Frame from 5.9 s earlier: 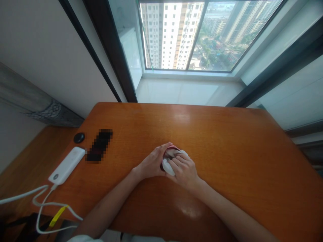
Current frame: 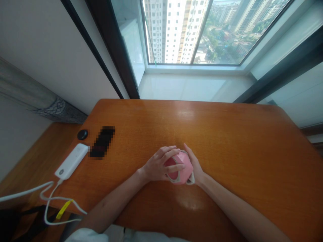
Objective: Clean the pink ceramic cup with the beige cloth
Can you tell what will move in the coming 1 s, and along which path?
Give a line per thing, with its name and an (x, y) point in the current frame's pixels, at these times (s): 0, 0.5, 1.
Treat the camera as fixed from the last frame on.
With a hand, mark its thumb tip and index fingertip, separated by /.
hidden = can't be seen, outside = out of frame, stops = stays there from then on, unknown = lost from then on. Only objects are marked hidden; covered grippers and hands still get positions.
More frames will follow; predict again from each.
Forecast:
beige cloth: (191, 179) (190, 180) (190, 165)
left hand: (179, 182)/(184, 167) (180, 182)/(182, 167) (180, 192)/(176, 159)
right hand: (183, 145)/(174, 151) (184, 146)/(176, 155) (184, 167)/(180, 163)

